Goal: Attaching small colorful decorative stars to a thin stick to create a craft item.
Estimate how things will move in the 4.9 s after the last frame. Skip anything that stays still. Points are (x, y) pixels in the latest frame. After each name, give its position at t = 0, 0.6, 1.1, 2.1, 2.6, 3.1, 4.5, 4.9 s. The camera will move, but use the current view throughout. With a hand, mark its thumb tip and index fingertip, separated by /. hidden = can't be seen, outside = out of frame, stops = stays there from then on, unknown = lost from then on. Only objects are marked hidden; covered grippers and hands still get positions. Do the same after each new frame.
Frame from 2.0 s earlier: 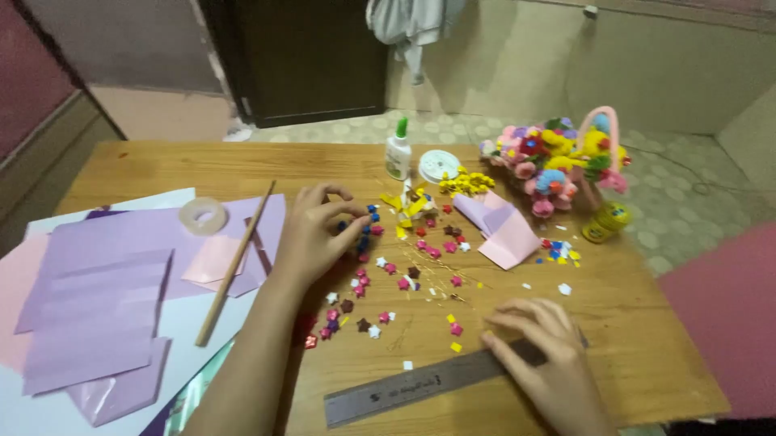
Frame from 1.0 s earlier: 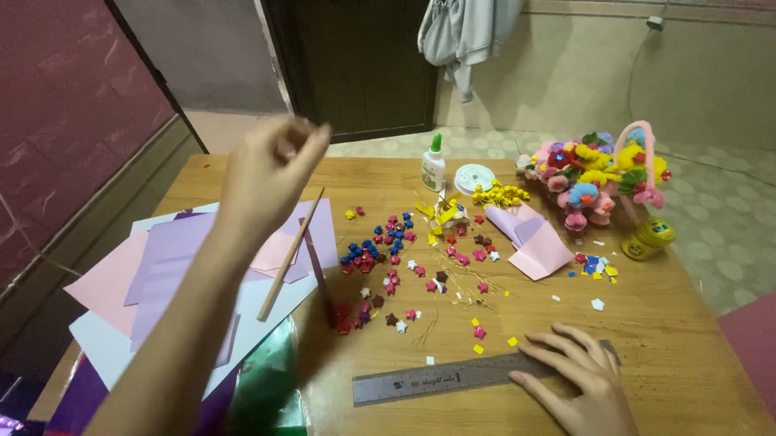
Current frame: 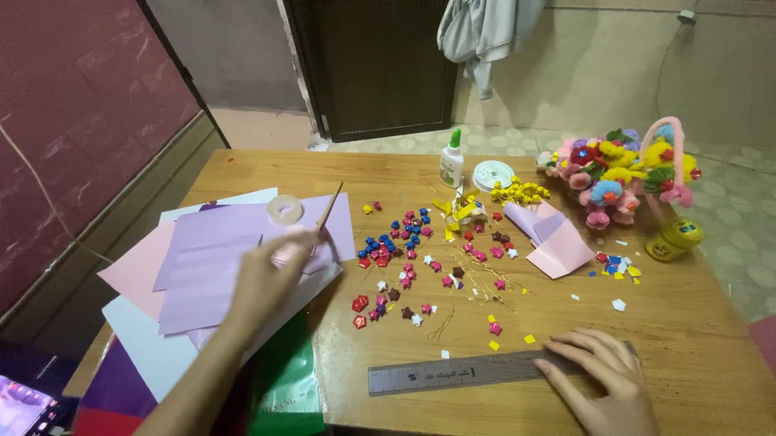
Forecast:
maroon paper strip with white back: (331, 251) (442, 268) (459, 267) (448, 267) (473, 267) (464, 262) (446, 237) (449, 239)
left hand: (308, 247)/(317, 238) (437, 235)/(436, 253) (473, 243)/(465, 250) (460, 256)/(448, 219) (473, 280)/(474, 240) (468, 270)/(481, 270) (443, 241)/(453, 237) (447, 247)/(452, 241)
right hand: (541, 365)/(545, 345) (468, 237)/(458, 224) (470, 244)/(462, 247) (465, 236)/(460, 234) (498, 213)/(496, 221) (497, 217)/(492, 210) (457, 247)/(448, 237) (453, 250)/(459, 223)

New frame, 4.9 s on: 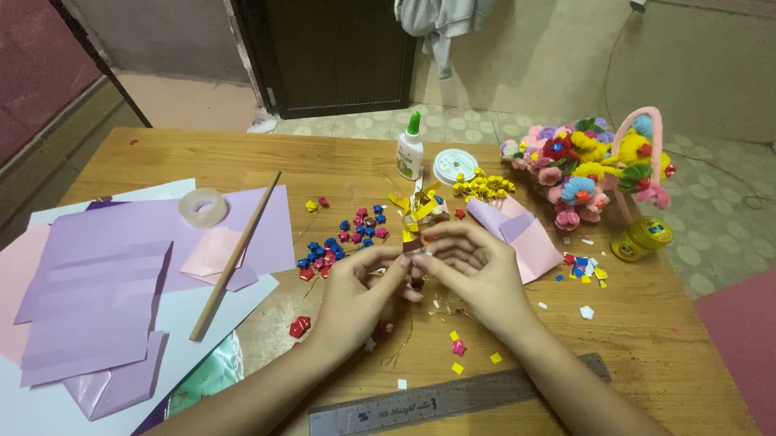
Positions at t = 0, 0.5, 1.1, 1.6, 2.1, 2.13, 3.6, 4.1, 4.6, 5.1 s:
maroon paper strip with white back: (412, 249) (423, 251) (433, 265) (429, 254) (426, 255) (426, 255) (416, 244) (416, 244) (406, 254) (400, 260)
left hand: (410, 258)/(415, 249) (419, 264)/(421, 255) (427, 288)/(439, 280) (425, 277)/(420, 293) (418, 274)/(419, 271) (418, 274)/(419, 271) (410, 256)/(406, 256) (410, 258)/(405, 246) (403, 254)/(408, 247) (397, 260)/(392, 237)
right hand: (417, 262)/(424, 227) (429, 248)/(427, 236) (441, 242)/(437, 239) (441, 242)/(436, 243) (435, 248)/(428, 239) (435, 249)/(428, 240) (424, 257)/(419, 244) (422, 257)/(416, 243) (415, 268)/(406, 254) (406, 284)/(399, 271)

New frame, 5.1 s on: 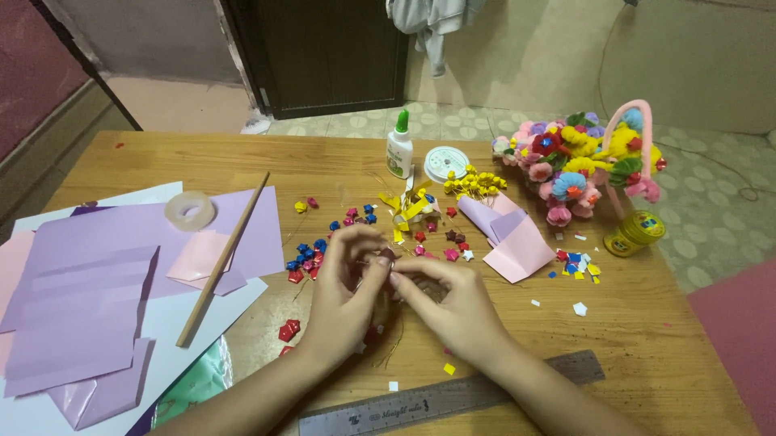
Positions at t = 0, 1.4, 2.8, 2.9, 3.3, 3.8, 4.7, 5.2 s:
maroon paper strip with white back: (388, 259) (389, 259) (354, 233) (348, 235) (388, 218) (392, 234) (413, 232) (412, 231)
left hand: (384, 259)/(379, 236) (386, 259)/(387, 249) (354, 234)/(308, 183) (346, 232)/(289, 181) (387, 247)/(387, 214) (388, 248)/(393, 236) (412, 274)/(417, 257) (418, 278)/(409, 232)
right hand: (394, 283)/(387, 270) (395, 282)/(388, 268) (394, 289)/(383, 278) (393, 286)/(382, 277) (404, 273)/(392, 265) (411, 251)/(402, 254) (416, 247)/(413, 237) (417, 248)/(412, 236)

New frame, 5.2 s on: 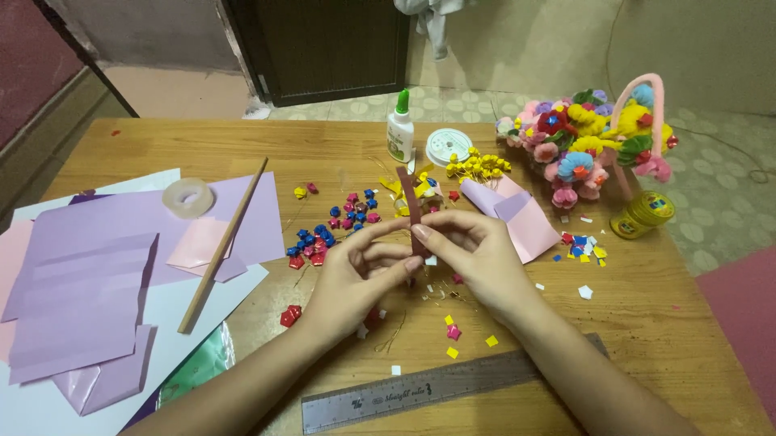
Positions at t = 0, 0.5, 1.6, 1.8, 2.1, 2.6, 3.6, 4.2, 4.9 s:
maroon paper strip with white back: (413, 216) (400, 225) (383, 218) (382, 216) (382, 214) (379, 214) (404, 212) (429, 256) (413, 237)
left hand: (420, 264)/(411, 216) (402, 243)/(390, 203) (386, 236)/(381, 208) (390, 239)/(380, 207) (392, 239)/(382, 209) (385, 236)/(382, 208) (386, 247)/(388, 207) (423, 273)/(429, 283) (410, 248)/(421, 249)
right hand: (418, 232)/(414, 220) (414, 238)/(410, 224) (408, 244)/(402, 232) (408, 245)/(402, 234) (410, 244)/(403, 236) (410, 240)/(403, 238) (426, 228)/(419, 222) (433, 252)/(429, 260) (419, 239)/(409, 238)

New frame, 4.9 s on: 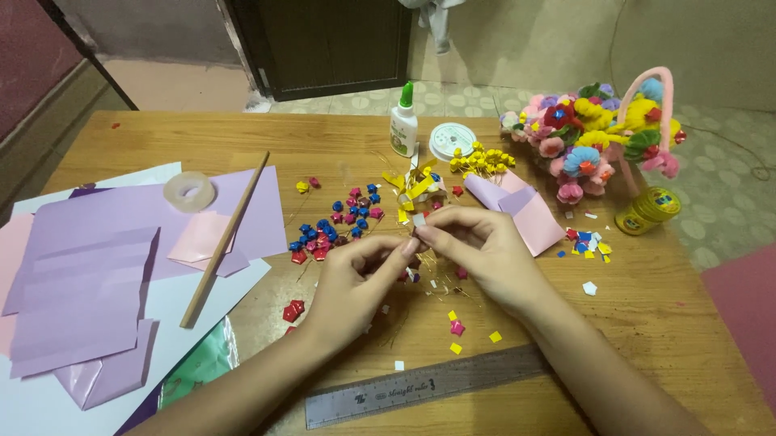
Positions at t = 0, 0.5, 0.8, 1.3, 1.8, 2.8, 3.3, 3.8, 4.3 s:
maroon paper strip with white back: (417, 231) (411, 231) (410, 232) (409, 232) (412, 230) (412, 233) (409, 233) (399, 245) (397, 245)
left hand: (414, 243)/(425, 243) (412, 239)/(417, 232) (413, 241)/(419, 236) (402, 240)/(415, 237) (402, 236)/(418, 236) (405, 242)/(416, 232) (403, 238)/(414, 230) (410, 241)/(418, 234) (415, 249)/(419, 242)

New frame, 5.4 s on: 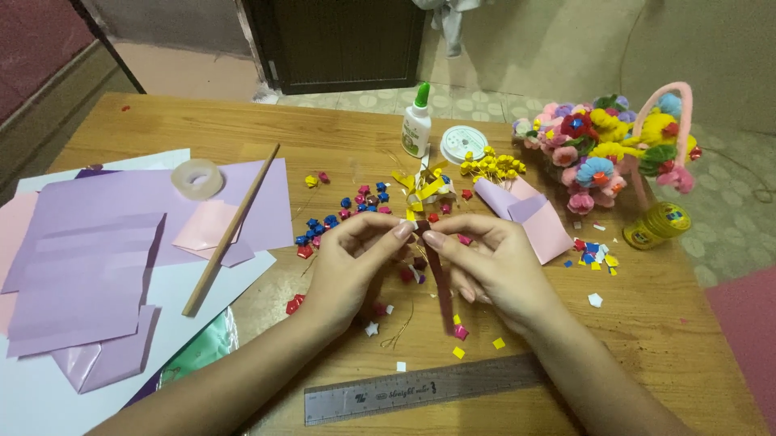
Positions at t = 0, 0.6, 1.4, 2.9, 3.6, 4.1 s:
maroon paper strip with white back: (436, 269) (419, 229) (417, 233) (424, 233) (416, 236) (417, 241)
left hand: (409, 228)/(409, 224) (403, 226)/(406, 221) (411, 231)/(413, 212) (422, 245)/(417, 217) (404, 229)/(408, 206) (407, 230)/(415, 212)
right hand: (433, 237)/(424, 230) (429, 237)/(425, 227) (428, 241)/(427, 227) (433, 227)/(424, 224) (422, 245)/(422, 228) (423, 252)/(423, 236)

